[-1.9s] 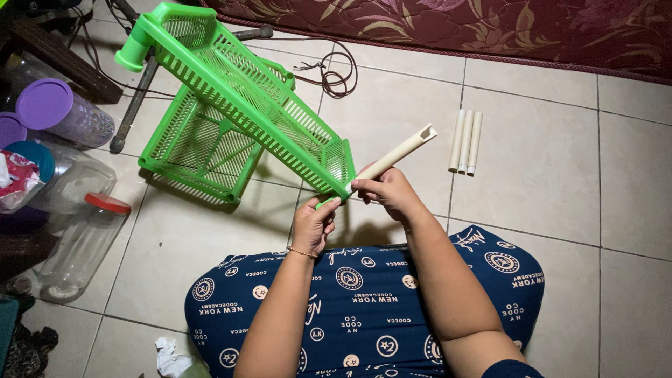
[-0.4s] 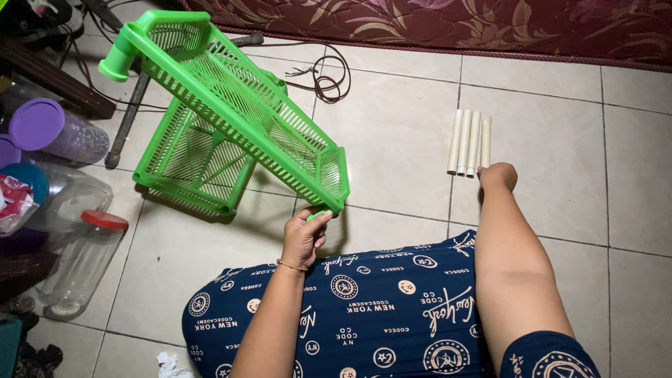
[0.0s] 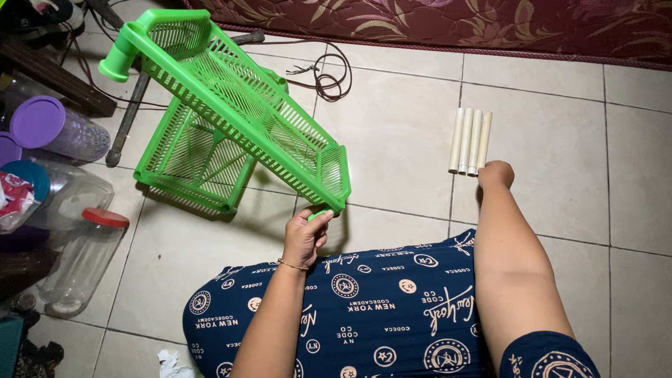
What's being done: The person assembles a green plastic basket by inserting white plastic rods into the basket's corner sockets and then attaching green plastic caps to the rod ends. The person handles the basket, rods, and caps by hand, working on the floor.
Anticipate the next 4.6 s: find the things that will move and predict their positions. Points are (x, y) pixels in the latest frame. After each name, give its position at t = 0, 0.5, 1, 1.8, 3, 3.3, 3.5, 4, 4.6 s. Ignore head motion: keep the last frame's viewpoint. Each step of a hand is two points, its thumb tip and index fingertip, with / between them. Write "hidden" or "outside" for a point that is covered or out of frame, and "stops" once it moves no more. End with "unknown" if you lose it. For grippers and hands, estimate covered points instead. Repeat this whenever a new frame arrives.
green slotted plastic basket: (239, 106) (241, 109) (281, 107) (344, 151) (332, 161) (310, 162) (303, 165) stops
green plastic cap: (117, 64) (119, 66) (179, 24) (432, 105) (426, 172) (403, 181) (388, 195) stops
green plastic cap: hidden hidden hidden (351, 65) (401, 122) (396, 140) (393, 145) stops
green plastic cap: hidden hidden hidden (256, 169) (264, 122) (263, 113) (263, 109) stops
left hand: (328, 213)/(328, 211) (328, 213)/(329, 210) (345, 222)/(344, 219) (326, 235)/(315, 225) (269, 203)/(264, 199) (324, 202)/(327, 192) (321, 201)/(319, 189) stops
right hand: (479, 169)/(483, 167) (470, 148)/(486, 143) (351, 181)/(353, 152) (373, 174)/(371, 175) (418, 168)/(426, 162) (395, 178)/(401, 173) (381, 194)/(392, 187) (380, 198)/(385, 191) (378, 200)/(391, 192)

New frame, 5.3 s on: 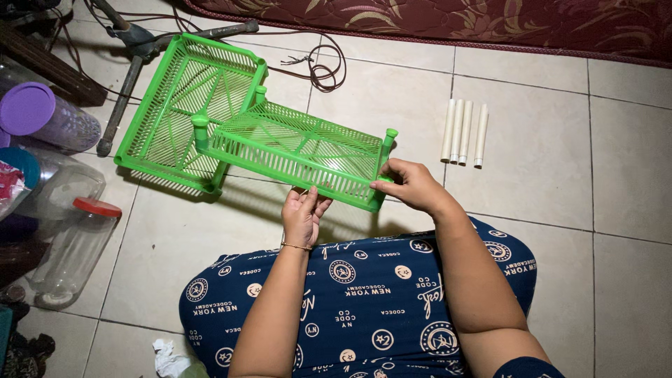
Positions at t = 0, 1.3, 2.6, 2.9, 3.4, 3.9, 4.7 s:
right hand: (374, 186)/(379, 180) (376, 189)/(378, 179) (382, 192)/(375, 178) (379, 192)/(378, 172) (377, 187)/(381, 176) (382, 188)/(378, 176) (390, 189)/(374, 175)

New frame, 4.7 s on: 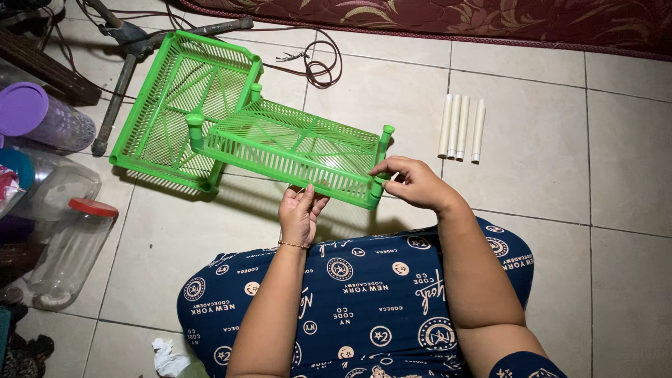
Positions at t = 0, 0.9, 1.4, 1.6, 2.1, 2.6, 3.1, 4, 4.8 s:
green slotted plastic basket: (292, 149) (291, 149) (292, 148) (291, 148) (292, 149) (292, 148) (295, 147) (294, 157) (275, 152)
green plastic cap: (382, 180) (382, 179) (381, 178) (381, 178) (385, 171) (454, 131) (438, 134) (434, 142) (428, 141)
green plastic cap: (386, 133) (387, 133) (387, 133) (387, 133) (387, 133) (388, 134) (392, 132) (393, 147) (392, 155)
green plastic cap: (255, 90) (255, 89) (255, 89) (255, 89) (255, 89) (258, 88) (260, 83) (269, 79) (262, 43)
left hand: (309, 186)/(308, 178) (310, 186)/(309, 178) (309, 187)/(307, 178) (309, 186)/(307, 177) (309, 186)/(307, 178) (308, 187)/(306, 180) (305, 188)/(307, 185) (279, 186)/(293, 179) (249, 194)/(268, 185)
right hand: (386, 185)/(371, 172) (379, 184)/(374, 171) (376, 188)/(375, 167) (376, 187)/(375, 170) (380, 180)/(376, 163) (457, 129)/(459, 118) (433, 142)/(447, 134) (430, 148)/(441, 134) (393, 150)/(406, 147)

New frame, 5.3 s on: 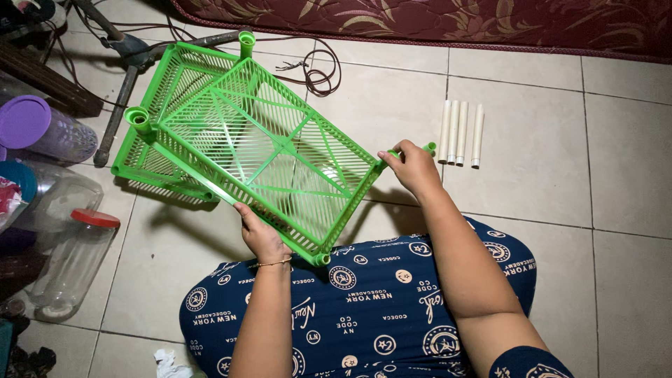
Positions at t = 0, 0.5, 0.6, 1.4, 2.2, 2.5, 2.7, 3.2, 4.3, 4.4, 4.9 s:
right hand: (379, 155)/(396, 157) (381, 162)/(388, 155) (382, 163)/(387, 155) (377, 168)/(385, 151) (378, 167)/(390, 160) (379, 167)/(388, 160) (379, 168)/(386, 160) (375, 165)/(386, 156) (373, 170)/(384, 157) (374, 165)/(391, 160) (378, 166)/(390, 161)

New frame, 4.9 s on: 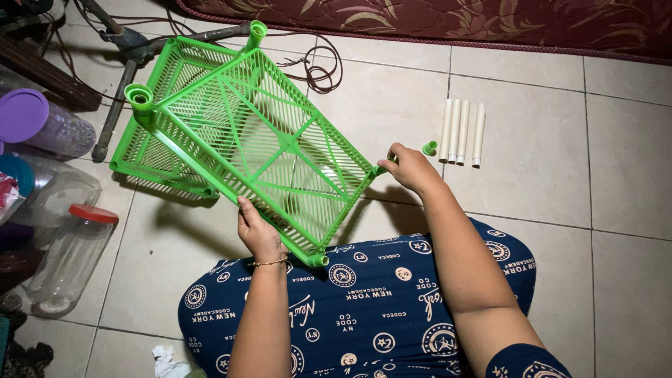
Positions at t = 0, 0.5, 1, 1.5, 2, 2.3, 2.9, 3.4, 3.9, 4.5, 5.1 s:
green slotted plastic basket: (265, 153) (266, 153) (261, 155) (254, 157) (263, 162) (273, 160) (295, 156) (334, 156) (337, 144) stops
green plastic cap: (387, 164) (389, 164) (395, 159) (449, 125) (438, 133) (436, 134) hidden hidden hidden hidden hidden
green plastic cap: (256, 31) (259, 34) (253, 36) (247, 38) (282, 45) (308, 44) (357, 43) (429, 68) (424, 75) stops
left hand: (239, 200)/(256, 195) (240, 200)/(256, 193) (237, 201)/(254, 194) (223, 200)/(242, 190) (219, 196)/(238, 187) (232, 196)/(251, 192) (256, 205)/(266, 199) (282, 212)/(289, 199) (281, 208)/(273, 217) (282, 208)/(270, 219) (281, 208)/(268, 220)
right hand: (379, 163)/(391, 158) (381, 169)/(388, 160) (394, 165)/(398, 153) (447, 134)/(451, 118) (438, 137)/(445, 128) (436, 139)/(442, 128) (419, 90)/(428, 86) (430, 75)/(436, 72) (430, 80)/(427, 82) (427, 85)/(431, 77) (424, 86)/(432, 72)

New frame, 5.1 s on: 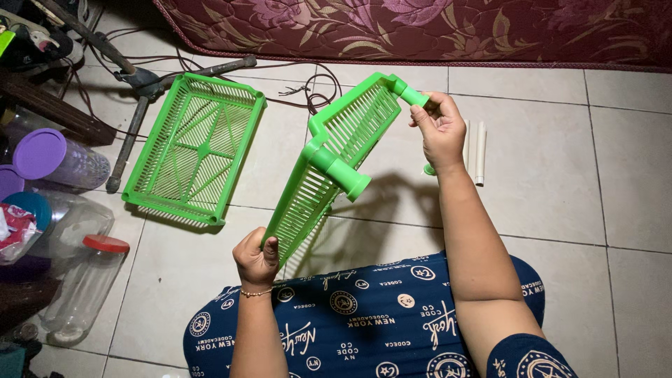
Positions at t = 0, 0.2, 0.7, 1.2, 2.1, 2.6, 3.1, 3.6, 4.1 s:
right hand: (414, 108)/(420, 94) (418, 105)/(419, 98) (425, 99)/(423, 98) (420, 102)/(421, 95) (433, 96)/(425, 104) (427, 99)/(425, 103) (422, 103)/(424, 99) (415, 104)/(416, 92) (437, 96)/(431, 104)

